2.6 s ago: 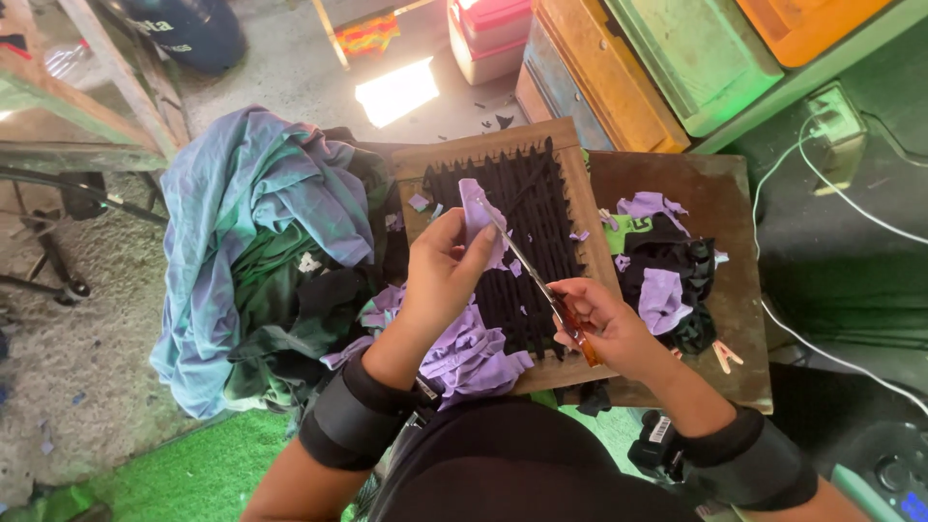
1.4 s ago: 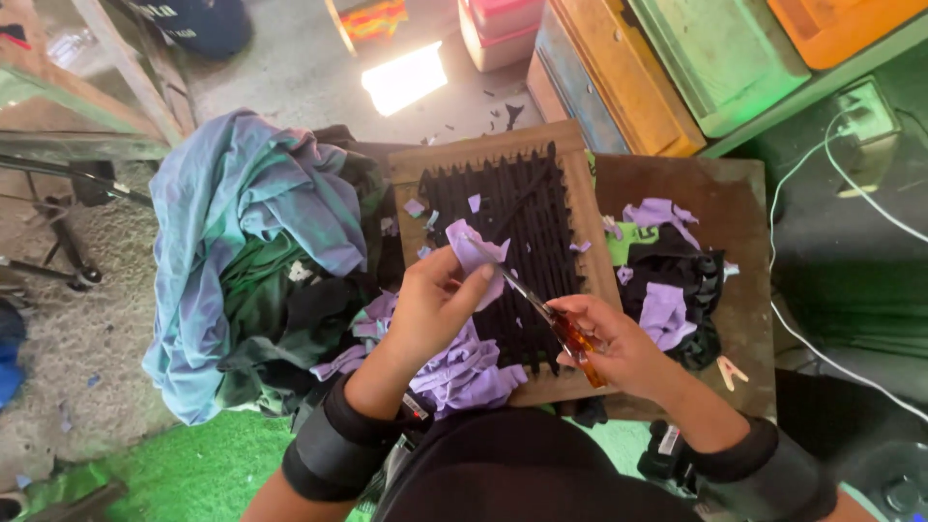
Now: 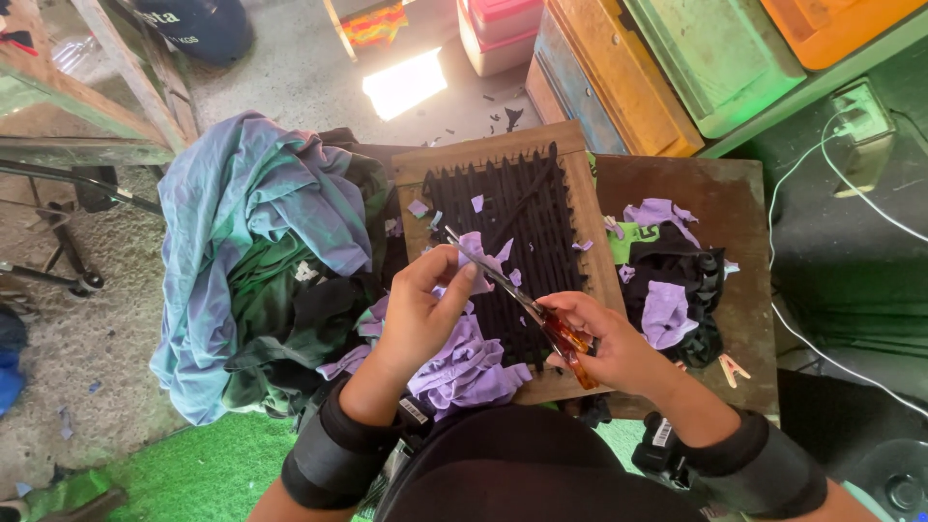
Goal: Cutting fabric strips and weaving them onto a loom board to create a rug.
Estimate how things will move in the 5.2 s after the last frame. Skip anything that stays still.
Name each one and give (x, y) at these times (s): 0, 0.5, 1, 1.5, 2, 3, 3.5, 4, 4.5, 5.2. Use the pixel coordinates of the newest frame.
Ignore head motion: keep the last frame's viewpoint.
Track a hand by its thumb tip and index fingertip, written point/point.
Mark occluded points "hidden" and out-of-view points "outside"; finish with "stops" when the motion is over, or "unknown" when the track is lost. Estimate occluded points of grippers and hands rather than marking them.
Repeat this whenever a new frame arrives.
orange-handled scissors: (534, 309) (535, 317) (535, 323) (536, 318) (540, 315) (618, 282) (584, 272) stops
purple fabric strip: (473, 258) (463, 258) (464, 260) (486, 273) (494, 290) (506, 285) (487, 305) (442, 275) (398, 281) (508, 224)
left hand: (471, 267)/(472, 274) (463, 271)/(453, 225) (466, 276)/(449, 215) (489, 284)/(476, 221) (490, 302)/(503, 247) (499, 294)/(512, 285) (495, 314)/(493, 281) (416, 282)/(420, 283) (414, 276)/(395, 292) (482, 240)/(477, 235)
right hand: (553, 359)/(542, 307) (558, 359)/(539, 313) (557, 367)/(534, 321) (562, 372)/(536, 319) (571, 361)/(546, 318) (615, 316)/(620, 290) (509, 301)/(511, 317) (479, 278)/(472, 278) (475, 264)/(476, 258) (529, 236)/(530, 231)

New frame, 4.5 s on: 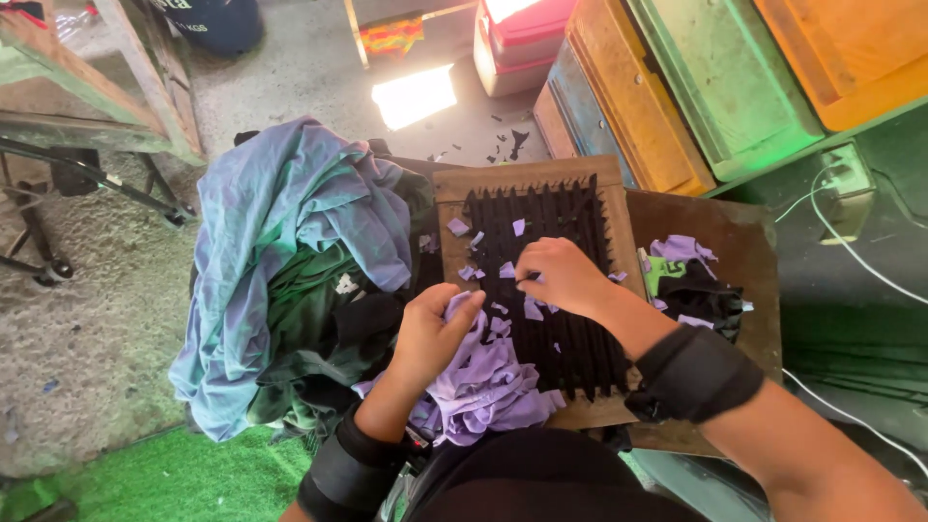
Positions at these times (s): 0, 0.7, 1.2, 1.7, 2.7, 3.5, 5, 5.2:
purple fabric strip: (461, 303) (569, 255) (555, 251) (551, 231) (563, 226) (563, 235) (568, 250) (563, 245)
black fabric strip: (570, 225) (558, 225) (536, 247) (544, 223) (561, 217) (564, 218) (564, 238) (563, 241)
left hand: (479, 300)/(457, 314) (545, 269)/(537, 263) (548, 260)/(545, 249) (515, 244)/(525, 209) (555, 232)/(556, 225) (554, 239)/(559, 226) (565, 238)/(550, 232) (563, 235)/(548, 230)
right hand: (525, 290)/(527, 284) (588, 269)/(588, 264) (565, 257)/(561, 240) (559, 227)/(558, 237) (553, 230)/(544, 240) (570, 225)/(565, 223) (578, 253)/(586, 241) (577, 257)/(586, 251)

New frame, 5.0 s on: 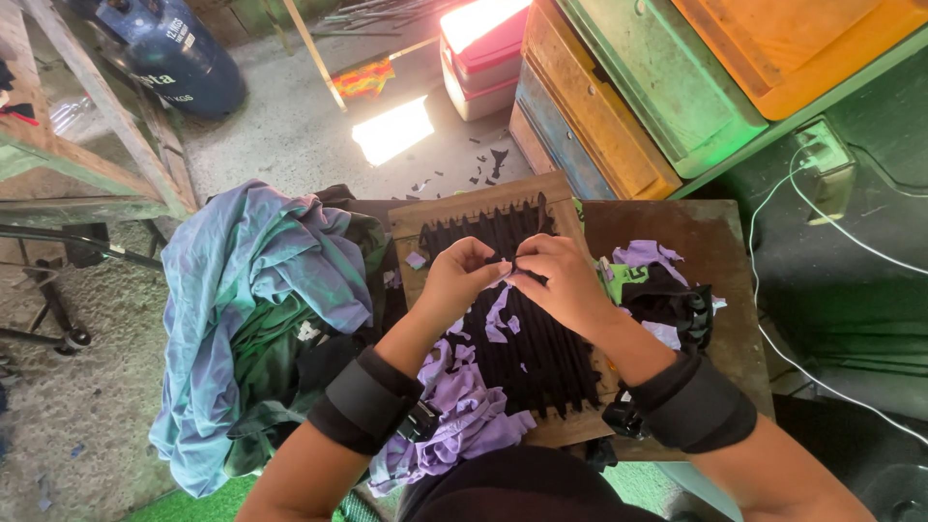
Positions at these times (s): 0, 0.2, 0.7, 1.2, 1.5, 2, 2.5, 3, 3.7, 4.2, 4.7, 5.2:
purple fabric strip: (506, 277) (500, 273) (504, 271) (523, 280) (519, 294) (526, 288) (528, 290) (522, 288) (522, 279) (523, 276) (529, 278) (528, 283)
black fabric strip: (519, 258) (518, 261) (522, 258) (532, 233) (529, 240) (531, 241) (528, 242) (526, 238) stops
left hand: (504, 265)/(492, 259) (500, 262)/(487, 258) (494, 257)/(482, 256) (526, 301)/(526, 291) (525, 287)/(523, 279) (527, 293)/(533, 269) (525, 296)/(522, 291) (516, 286)/(511, 281) (520, 276)/(523, 264) (519, 275)/(516, 268) (523, 269)/(510, 266) (526, 282)/(525, 287)
right hand: (511, 280)/(517, 267) (510, 284)/(518, 277) (516, 283)/(520, 278) (535, 286)/(522, 280) (526, 301)/(523, 292) (536, 289)/(537, 293) (533, 288)/(543, 289) (529, 279)/(531, 275) (532, 276)/(532, 274) (534, 274)/(535, 262) (544, 279)/(536, 270) (538, 263)/(531, 265)

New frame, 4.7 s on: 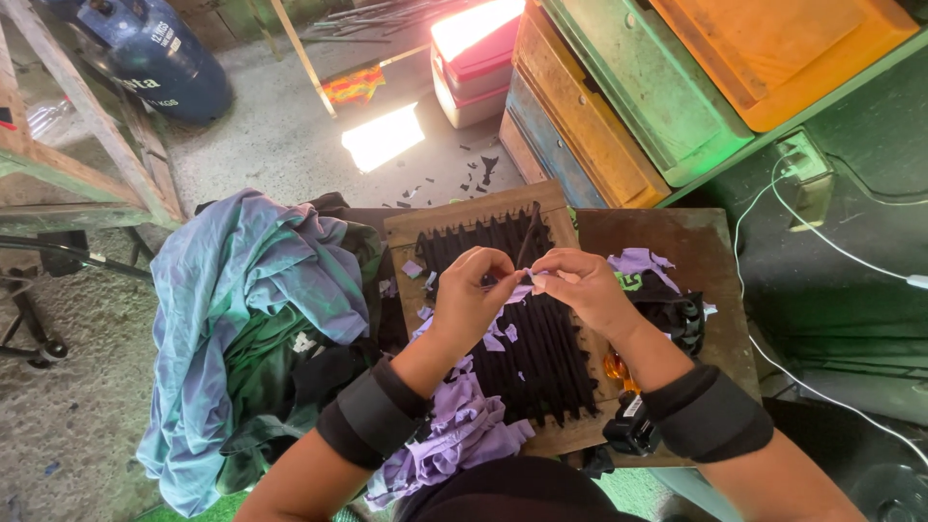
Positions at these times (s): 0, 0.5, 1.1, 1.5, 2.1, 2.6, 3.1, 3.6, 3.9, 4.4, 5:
orange-handled scissors: (613, 361) (613, 361) (613, 361) (613, 361) (613, 361) (613, 361) (613, 361) (620, 332) (642, 352) (608, 335) (574, 323)
purple fabric strip: (525, 283) (525, 288) (514, 285) (533, 301) (541, 313) (532, 329) (553, 308) (516, 300) (495, 289) (496, 289) (511, 290)
black fabric strip: (528, 239) (528, 240) (531, 253) (534, 253) (533, 253) (533, 257) (550, 257) (537, 245) stops
left hand: (520, 273)/(507, 271) (523, 287)/(522, 292) (511, 297)/(494, 300) (531, 326)/(505, 334) (545, 351)/(528, 354) (538, 355)/(526, 357) (542, 316)/(549, 306) (507, 298)/(517, 299) (507, 296)/(511, 284) (501, 269)/(508, 277) (520, 280)/(528, 288)
right hand: (540, 283)/(532, 275) (534, 268)/(526, 269) (527, 257)/(527, 257) (526, 242)/(539, 233) (523, 242)/(535, 242) (526, 255)/(537, 252) (588, 285)/(590, 269) (619, 370)/(627, 321) (665, 383)/(654, 348) (621, 386)/(612, 337) (594, 383)/(593, 324)

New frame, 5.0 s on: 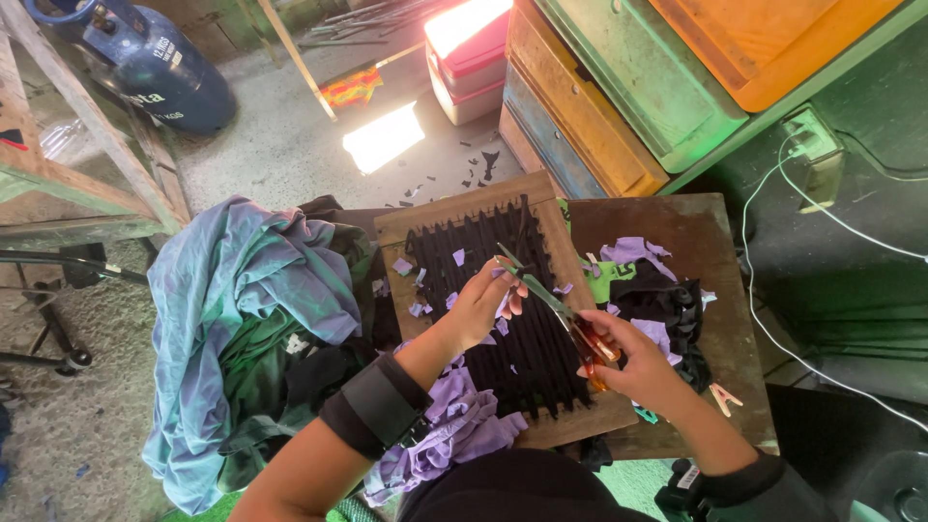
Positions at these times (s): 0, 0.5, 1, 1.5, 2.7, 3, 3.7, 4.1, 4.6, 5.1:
orange-handled scissors: (563, 313) (555, 317) (554, 319) (555, 320) (567, 307) (564, 314) (567, 335) (568, 344) (559, 340) (558, 338)
purple fabric strip: (500, 283) (497, 272) (493, 269) (497, 274) (496, 262) (494, 266) (491, 281) stops
left hand: (509, 273)/(517, 280) (504, 270)/(511, 280) (504, 270)/(508, 282) (508, 276)/(510, 288) (496, 265)/(494, 269) (498, 266)/(498, 268) (494, 284)/(512, 257) (501, 287)/(509, 283) stops
right hand: (587, 374)/(584, 314) (573, 370)/(562, 314) (576, 356)/(557, 320) (575, 359)/(553, 321) (576, 367)/(582, 304) (574, 363)/(576, 310) (591, 373)/(571, 337) (594, 383)/(566, 349) (577, 376)/(557, 343) (570, 372)/(552, 341)

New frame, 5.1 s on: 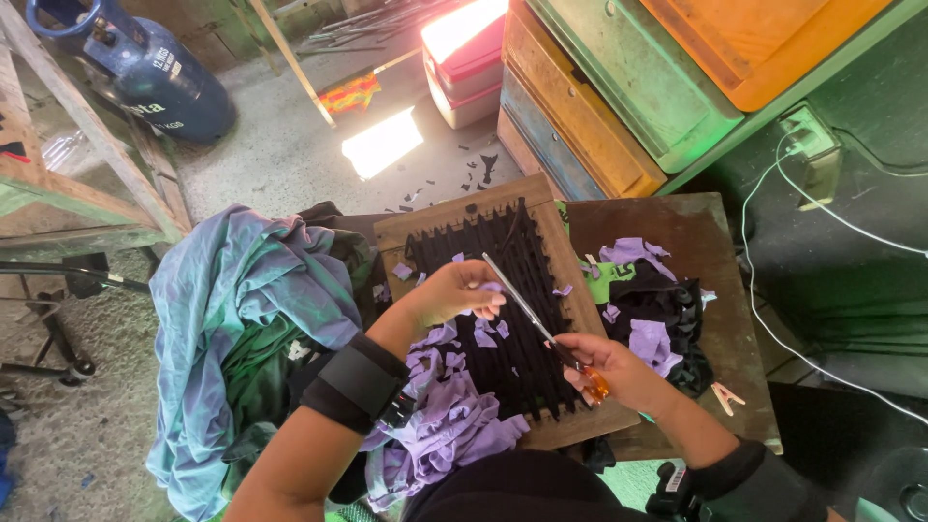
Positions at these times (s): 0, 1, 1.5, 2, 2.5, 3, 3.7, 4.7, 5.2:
orange-handled scissors: (551, 339) (620, 312) (594, 308) stops
purple fabric strip: (489, 290) (470, 362) (435, 360) (440, 325) (459, 328) (379, 289) (371, 284) (359, 283) (357, 283)
black fabric strip: (509, 239) (496, 283) (486, 277) (476, 272) (493, 266) (429, 250) (420, 268) (393, 255) (403, 258)
left hand: (500, 293)/(505, 289) (473, 433)/(475, 387) (420, 398)/(419, 394) (446, 387)/(450, 343) (455, 354)/(456, 353) (380, 322)/(375, 295) (389, 317)/(377, 278) (368, 313)/(364, 276) (368, 310)/(362, 276)
right hand: (567, 374)/(549, 343) (630, 360)/(642, 354) (559, 302)/(556, 294) (500, 306)/(496, 304) (492, 355)/(476, 332) (440, 310)/(428, 305) (446, 317)/(446, 315) (381, 290)/(376, 285) (405, 294)/(404, 289)

